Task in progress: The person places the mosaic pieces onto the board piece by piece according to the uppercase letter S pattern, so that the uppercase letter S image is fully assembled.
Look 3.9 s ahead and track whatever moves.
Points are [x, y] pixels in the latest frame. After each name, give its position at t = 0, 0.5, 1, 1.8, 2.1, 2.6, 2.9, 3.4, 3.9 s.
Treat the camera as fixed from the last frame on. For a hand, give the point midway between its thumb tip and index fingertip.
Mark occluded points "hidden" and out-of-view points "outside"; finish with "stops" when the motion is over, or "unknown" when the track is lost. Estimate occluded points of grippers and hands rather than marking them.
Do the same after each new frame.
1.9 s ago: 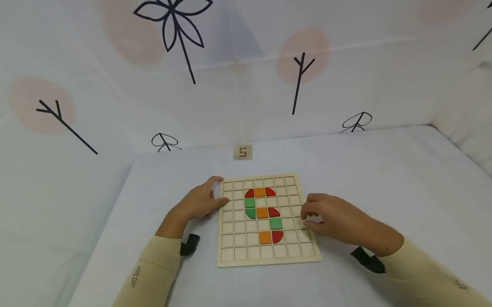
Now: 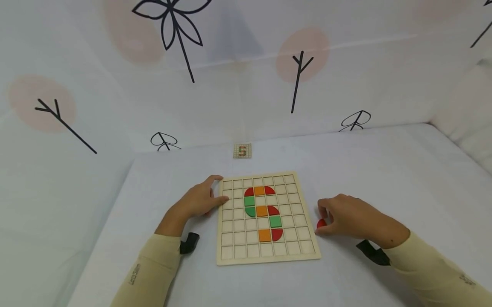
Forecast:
red quarter-circle mosaic piece: [321, 223] [318, 221] [316, 216] [273, 211] [258, 211] [251, 228] [251, 234] stops
right hand: [328, 230] [329, 229] [327, 222] [284, 216] [270, 216] [261, 232] [261, 238] stops

